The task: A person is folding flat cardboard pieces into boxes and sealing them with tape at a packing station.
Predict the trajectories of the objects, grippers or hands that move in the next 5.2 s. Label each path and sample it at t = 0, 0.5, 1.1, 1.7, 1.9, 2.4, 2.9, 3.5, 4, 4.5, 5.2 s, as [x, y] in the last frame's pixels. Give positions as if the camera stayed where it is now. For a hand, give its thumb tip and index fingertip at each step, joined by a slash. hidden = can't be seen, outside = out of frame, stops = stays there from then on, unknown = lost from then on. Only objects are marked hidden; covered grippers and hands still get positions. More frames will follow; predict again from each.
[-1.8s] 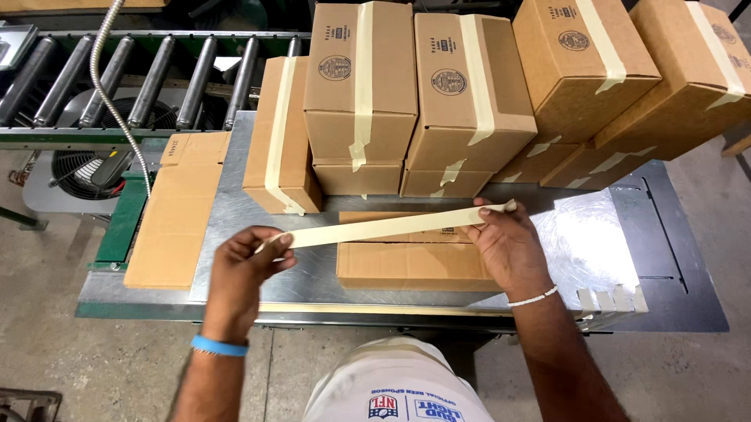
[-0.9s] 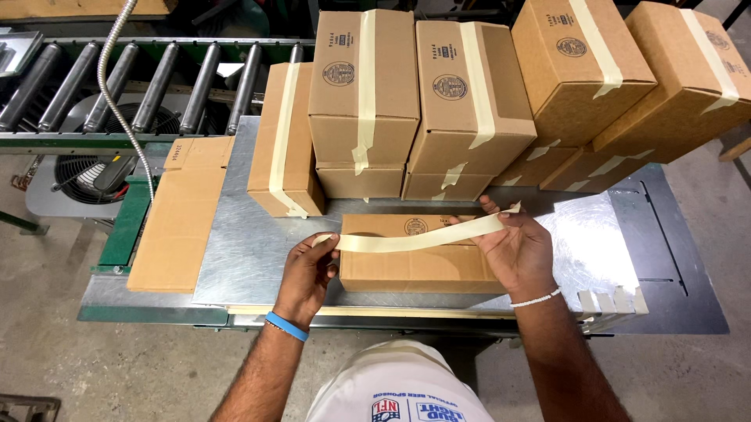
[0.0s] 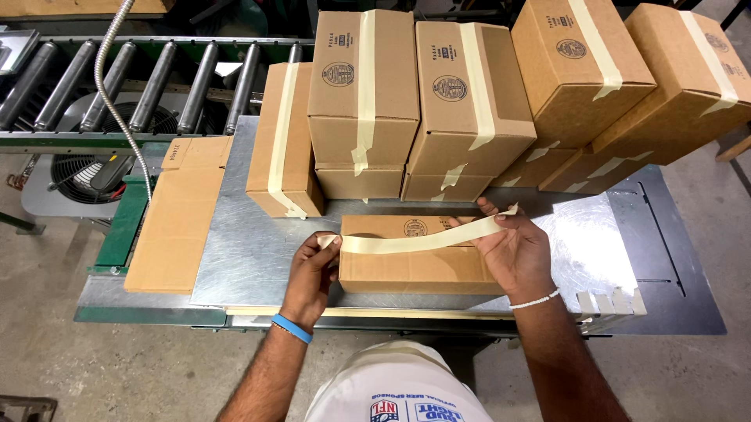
strip of masking tape: [418, 243] [421, 243] [420, 243] [420, 244] [419, 244] [419, 244] [420, 244] [420, 243] [427, 243] [422, 244] [449, 235]
left hand: [342, 240]/[341, 241] [336, 233]/[335, 241] [328, 231]/[329, 236] [339, 236]/[338, 241] [332, 234]/[333, 241] [338, 232]/[336, 240] [334, 232]/[332, 240] [337, 233]/[337, 240] [312, 256]/[329, 251] [367, 265]/[360, 223] [362, 273]/[362, 235]
right hand: [502, 221]/[513, 209] [501, 222]/[511, 207] [501, 222]/[509, 203] [499, 224]/[507, 203] [499, 223]/[506, 204] [496, 223]/[503, 202] [496, 223]/[504, 203] [495, 225]/[503, 203] [496, 224]/[502, 197] [497, 225]/[501, 200] [567, 226]/[577, 233]

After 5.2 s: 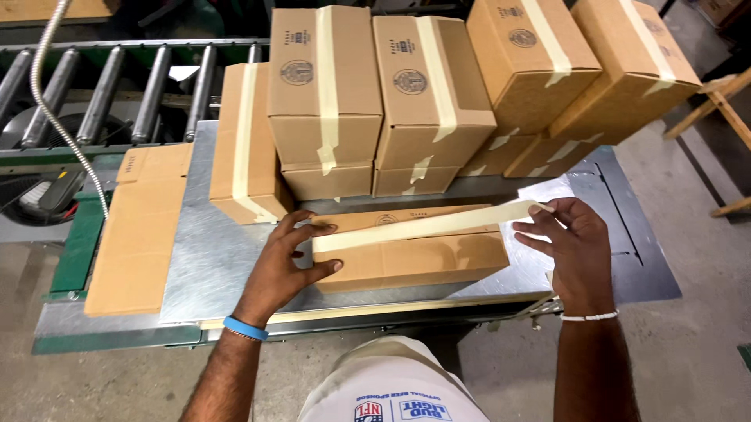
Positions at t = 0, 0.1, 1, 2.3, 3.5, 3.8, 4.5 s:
strip of masking tape: [425, 226] [422, 229] [414, 238] [409, 238] [406, 236] [401, 236] [398, 239]
left hand: [341, 272]/[338, 233] [341, 272]/[338, 233] [340, 270]/[336, 233] [385, 267]/[352, 227] [436, 275]/[391, 228] [504, 278]/[462, 232] [508, 268]/[493, 220]
right hand: [534, 209]/[545, 214] [537, 213]/[547, 219] [519, 227]/[525, 234] [497, 243]/[498, 242] [495, 242]/[503, 246] [496, 240]/[501, 246] [493, 244]/[489, 247]

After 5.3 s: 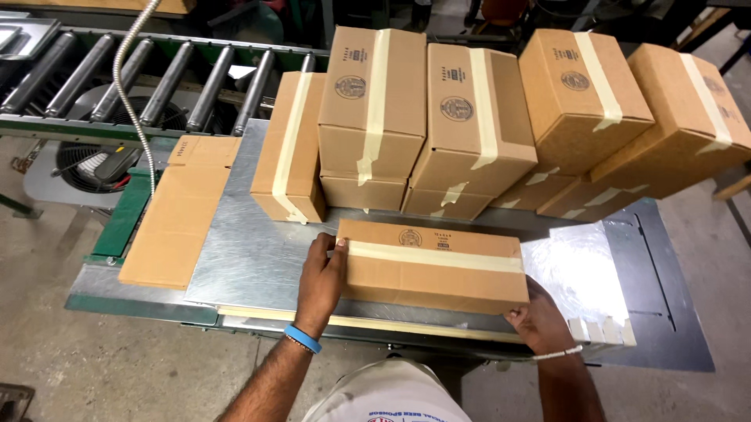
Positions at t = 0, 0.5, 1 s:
long cardboard box: [431, 265] [434, 274] [526, 248]
strip of masking tape: [433, 257] [435, 269] [526, 236]
left hand: [341, 241]/[342, 252] [342, 247]/[348, 247] [458, 269]/[436, 227]
right hand: [509, 293]/[505, 281] [509, 302]/[535, 250] [607, 253]/[618, 256]

